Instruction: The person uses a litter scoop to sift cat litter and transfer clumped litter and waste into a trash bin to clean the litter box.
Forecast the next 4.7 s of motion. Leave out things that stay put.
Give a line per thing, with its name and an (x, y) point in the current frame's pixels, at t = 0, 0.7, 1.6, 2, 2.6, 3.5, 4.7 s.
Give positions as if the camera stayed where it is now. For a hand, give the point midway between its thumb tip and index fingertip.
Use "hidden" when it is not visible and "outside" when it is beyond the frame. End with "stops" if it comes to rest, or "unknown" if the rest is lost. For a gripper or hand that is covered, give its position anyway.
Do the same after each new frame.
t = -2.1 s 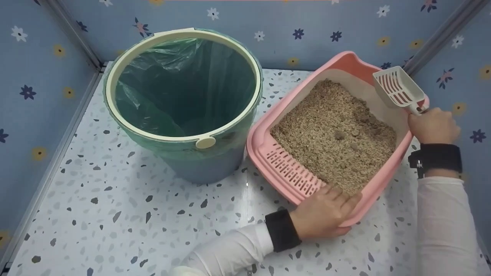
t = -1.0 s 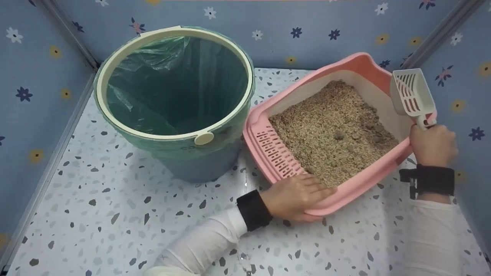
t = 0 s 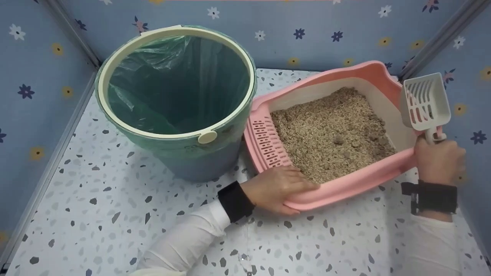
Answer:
pink litter box: (337, 135) (336, 134) (339, 134) (341, 135) (341, 134) (346, 136) (351, 137)
white slotted litter scoop: (426, 103) (414, 90) (421, 86) (421, 86) (424, 85) (409, 91) (339, 144)
trash bin with green liner: (178, 100) (178, 100) (178, 100) (178, 100) (178, 100) (178, 100) (185, 148)
left hand: (305, 197) (320, 184) (319, 191) (319, 191) (320, 191) (313, 197) (78, 135)
right hand: (421, 143) (424, 117) (424, 120) (430, 123) (431, 123) (421, 124) (359, 145)

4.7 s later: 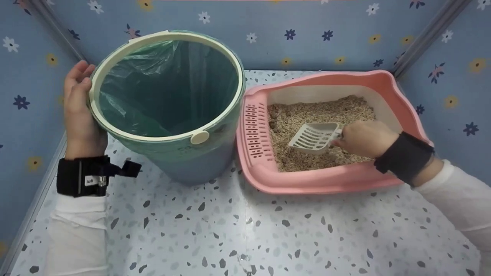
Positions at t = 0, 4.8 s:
white slotted litter scoop: (317, 138) (329, 68)
right hand: (336, 143) (330, 104)

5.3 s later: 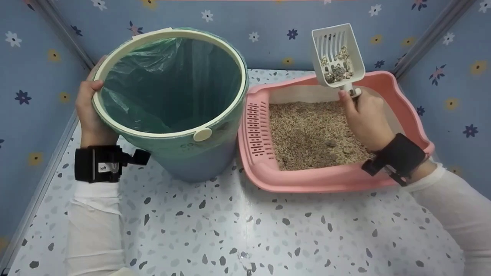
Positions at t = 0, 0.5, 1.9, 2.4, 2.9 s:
white slotted litter scoop: (338, 57) (330, 70) (315, 90) (313, 83) (300, 61)
right hand: (338, 96) (337, 101) (334, 115) (322, 102) (321, 92)

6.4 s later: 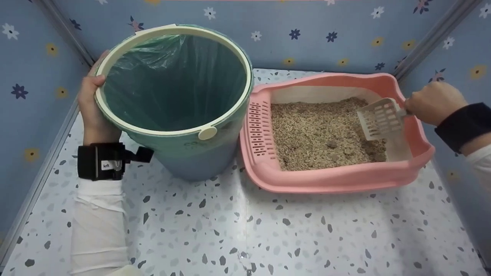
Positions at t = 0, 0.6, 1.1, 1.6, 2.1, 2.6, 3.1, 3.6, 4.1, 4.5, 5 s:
white slotted litter scoop: (382, 120) (391, 135) (387, 136) (385, 137) (382, 136) (376, 136) (369, 137) (364, 137) (355, 135) (341, 135) (315, 133)
right hand: (413, 108) (407, 117) (403, 121) (403, 122) (400, 121) (397, 123) (392, 128) (386, 130) (379, 128) (364, 129) (337, 127)

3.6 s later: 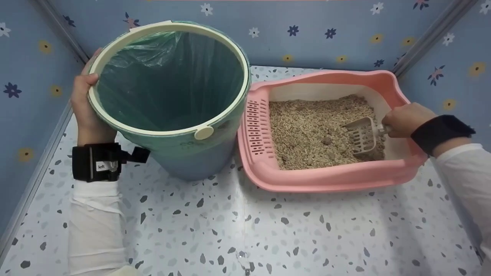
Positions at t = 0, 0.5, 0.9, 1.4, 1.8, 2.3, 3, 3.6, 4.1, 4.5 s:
white slotted litter scoop: (362, 135) (354, 133) (340, 133) (314, 131) (296, 127) (289, 124) (304, 108) (315, 87) (323, 77) (325, 78)
right hand: (385, 128) (378, 126) (362, 127) (336, 125) (317, 123) (312, 122) (333, 114) (335, 104) (339, 99) (346, 97)

